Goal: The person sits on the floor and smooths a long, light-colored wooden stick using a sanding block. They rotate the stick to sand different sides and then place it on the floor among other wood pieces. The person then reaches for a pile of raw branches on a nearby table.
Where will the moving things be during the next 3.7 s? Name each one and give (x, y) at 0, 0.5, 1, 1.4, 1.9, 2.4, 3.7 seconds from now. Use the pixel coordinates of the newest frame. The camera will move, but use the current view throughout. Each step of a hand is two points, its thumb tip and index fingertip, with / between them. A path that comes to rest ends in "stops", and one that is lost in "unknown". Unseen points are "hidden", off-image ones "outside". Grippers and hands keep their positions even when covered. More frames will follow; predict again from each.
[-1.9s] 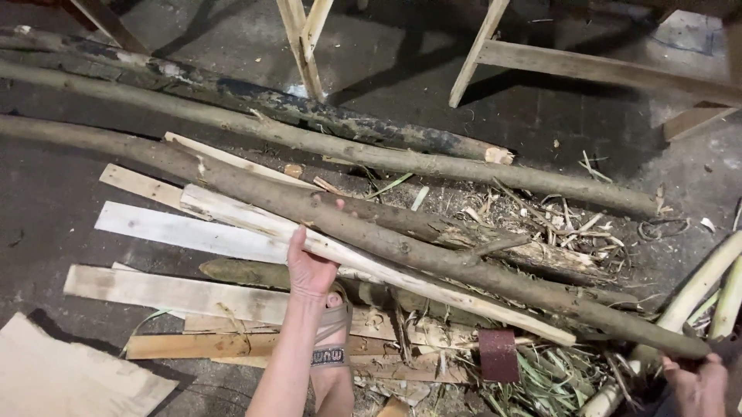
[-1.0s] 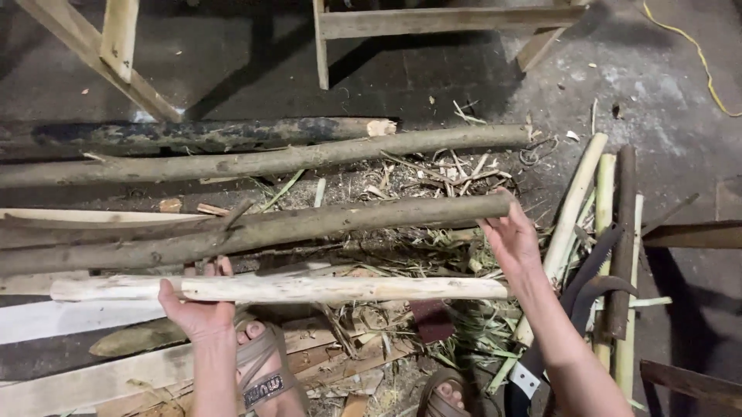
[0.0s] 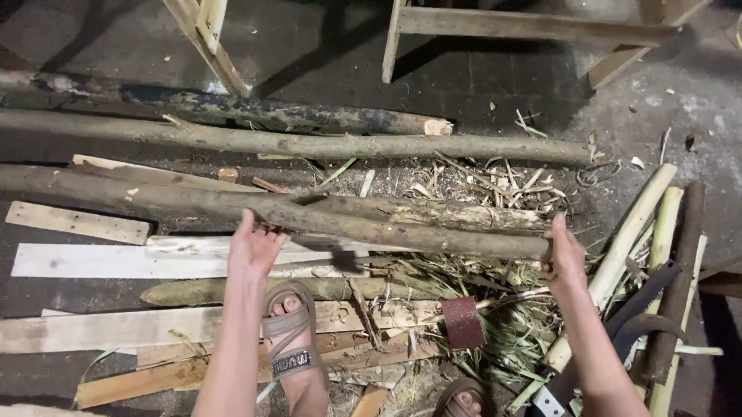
bark-covered branch with a side twig: (307, 218) (322, 219) (340, 221) (340, 243) (325, 261) (325, 263) (308, 206)
left hand: (242, 208)/(257, 213) (292, 207)/(292, 211) (294, 229)/(307, 226) (260, 256)/(272, 261) (241, 300)/(258, 293) (262, 311)/(280, 307) (250, 214)/(268, 216)
right hand: (557, 214)/(544, 231) (634, 227)/(624, 213) (684, 246)/(663, 261) outside/(713, 308) outside/(734, 340) outside/(713, 336) (606, 240)/(589, 241)

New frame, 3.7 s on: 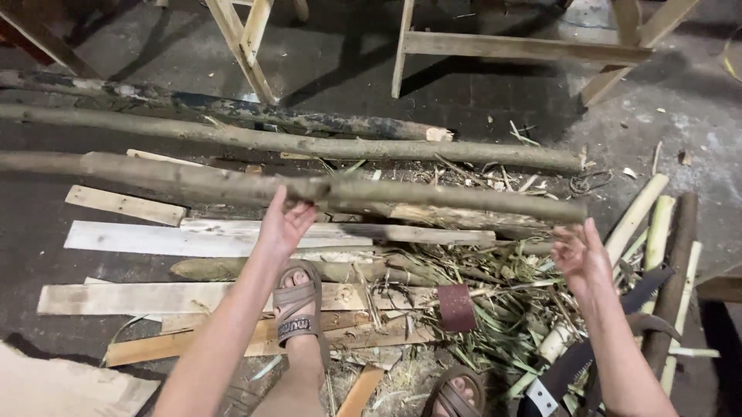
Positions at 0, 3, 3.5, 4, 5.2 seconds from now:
long pale peeled wooden stick: (336, 232) hidden hidden (413, 183) (394, 301)
bark-covered branch with a side twig: (330, 192) (398, 246) stops
left hand: (283, 187)/(297, 195) (340, 304)/(348, 281) (313, 280)/(320, 257) (290, 252)/(300, 209) (149, 146)/(137, 143)

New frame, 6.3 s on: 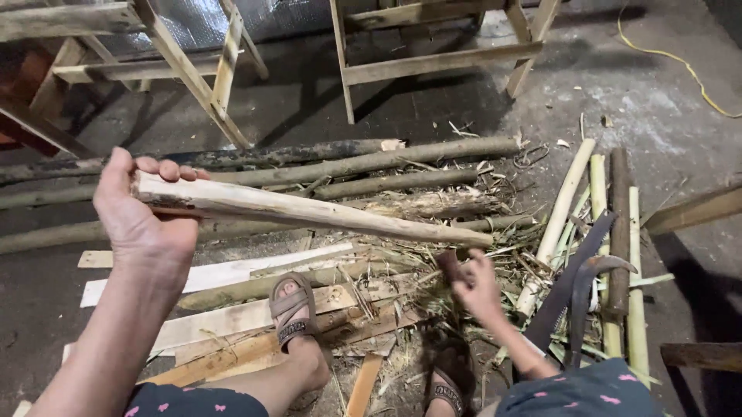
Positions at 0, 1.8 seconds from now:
long pale peeled wooden stick: (313, 213) (313, 228)
dark red sanding block: (450, 268) (431, 233)
left hand: (118, 149)/(133, 171) (129, 187)/(140, 199)
right hand: (455, 286)/(459, 280) (425, 242)/(417, 227)

